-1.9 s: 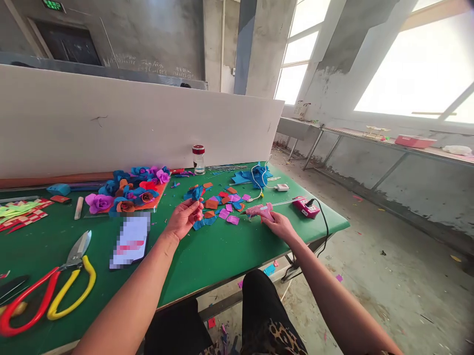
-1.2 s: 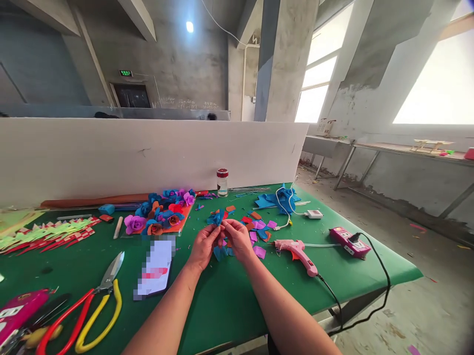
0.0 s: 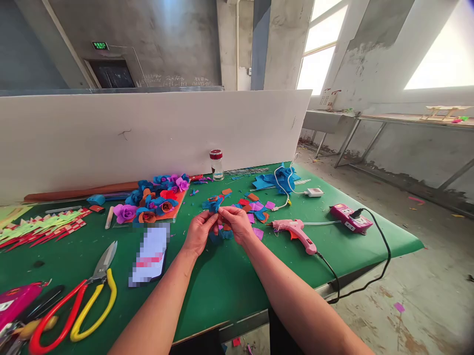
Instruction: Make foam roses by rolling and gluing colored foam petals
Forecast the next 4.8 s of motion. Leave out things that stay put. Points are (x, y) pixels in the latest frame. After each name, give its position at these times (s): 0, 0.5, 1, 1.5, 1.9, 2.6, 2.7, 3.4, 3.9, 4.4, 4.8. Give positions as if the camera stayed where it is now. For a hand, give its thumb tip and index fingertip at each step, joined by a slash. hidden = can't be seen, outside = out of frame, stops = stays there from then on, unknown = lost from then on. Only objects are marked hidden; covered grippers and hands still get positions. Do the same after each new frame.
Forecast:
blue foam rose with orange center: (213, 205) (213, 206) (212, 205) (212, 207) (214, 204) (212, 206) (211, 208) (202, 209) (207, 209) stops
left hand: (221, 215)/(221, 218) (221, 215)/(222, 219) (219, 213)/(220, 215) (222, 215)/(220, 216) (221, 214)/(222, 214) (218, 214)/(217, 215) (214, 214)/(215, 215) (208, 215)/(207, 214) (211, 214)/(208, 214) stops

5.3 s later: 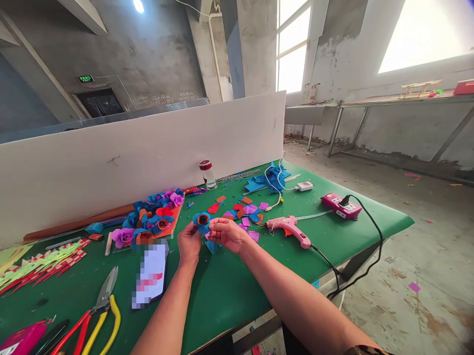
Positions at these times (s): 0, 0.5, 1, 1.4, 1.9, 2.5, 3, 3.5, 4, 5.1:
right hand: (209, 227)/(211, 225) (210, 225)/(211, 228) (207, 228)/(210, 228) (208, 228)/(210, 228) (208, 227)/(211, 229) (215, 218)/(214, 222) (211, 225)/(210, 224) (209, 223)/(212, 227) stops

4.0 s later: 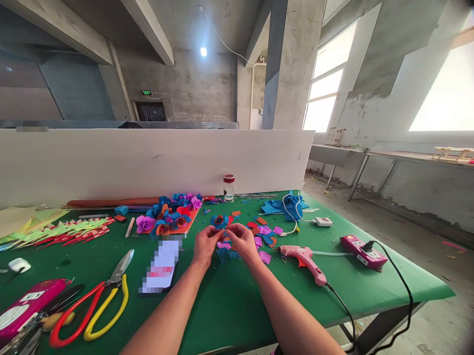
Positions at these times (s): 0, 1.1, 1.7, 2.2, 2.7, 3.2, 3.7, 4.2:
blue foam rose with orange center: (219, 223) (218, 229) (224, 230) (225, 229) (224, 228) (225, 228) (224, 228) (208, 219)
left hand: (227, 230)/(221, 234) (228, 231)/(226, 232) (231, 236)/(230, 235) (232, 235)/(231, 235) (233, 233)/(230, 234) (233, 233)/(230, 235) (232, 234)/(230, 234) (217, 225)/(214, 227)
right hand: (226, 231)/(226, 232) (227, 229)/(227, 229) (235, 221)/(233, 228) (233, 223)/(235, 230) (232, 225)/(233, 230) (233, 224)/(234, 231) (242, 218)/(239, 228) (238, 220)/(239, 229)

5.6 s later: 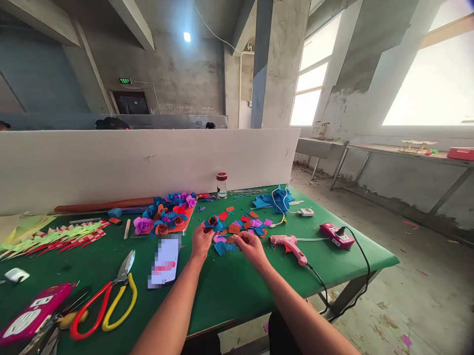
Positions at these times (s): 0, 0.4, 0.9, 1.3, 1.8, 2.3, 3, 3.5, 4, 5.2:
blue foam rose with orange center: (213, 224) (213, 217) (217, 220) (217, 220) (219, 223) (219, 222) (220, 224) (221, 223) (211, 218) (208, 211)
right hand: (234, 235)/(236, 244) (239, 221)/(240, 229) (221, 223)/(221, 231) (225, 220)/(221, 225) (228, 219)/(228, 227) (233, 217)/(233, 223) (230, 228)/(227, 231) (234, 225)/(232, 230) (235, 232)/(234, 237) (227, 252)/(226, 251)

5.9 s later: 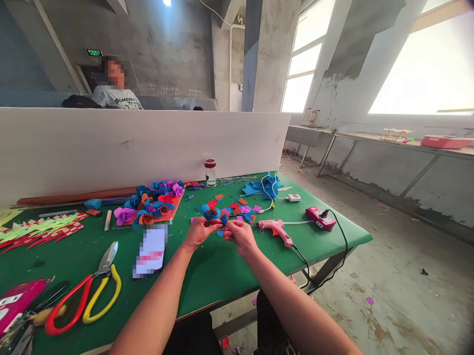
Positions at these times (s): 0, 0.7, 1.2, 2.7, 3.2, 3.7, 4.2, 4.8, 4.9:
blue foam rose with orange center: (210, 211) (210, 211) (209, 211) (217, 216) (229, 229) (224, 230) stops
blue foam petal: (224, 220) (223, 224) (221, 224) (227, 227) (237, 242) (232, 255) (232, 256) (229, 258) (229, 262)
left hand: (223, 226)/(221, 225) (222, 225)/(221, 227) (220, 225)/(220, 228) (231, 236)/(229, 230) (236, 247)/(229, 246) (230, 251)/(224, 251) (230, 254)/(224, 253) stops
right hand: (224, 223)/(226, 226) (227, 225)/(226, 228) (225, 225)/(224, 228) (233, 236)/(232, 235) (238, 248)/(238, 246) (266, 232)/(265, 233) (284, 235)/(288, 236) (281, 245)/(287, 248) (282, 246)/(287, 247)

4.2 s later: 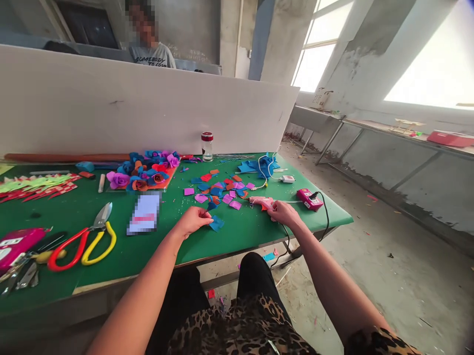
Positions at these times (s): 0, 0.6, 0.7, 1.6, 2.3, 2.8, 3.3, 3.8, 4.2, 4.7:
pink hot glue gun: (265, 204) (261, 213) (261, 212) (244, 219) (234, 222) stops
right hand: (270, 212)/(273, 213) (265, 219)/(270, 222) (266, 221)/(270, 221) (250, 224)/(245, 228) (241, 231)/(232, 226) (240, 232)/(232, 227) (240, 232)/(235, 230) (239, 231)/(238, 232) (240, 229)/(239, 231) (240, 228)/(238, 227)

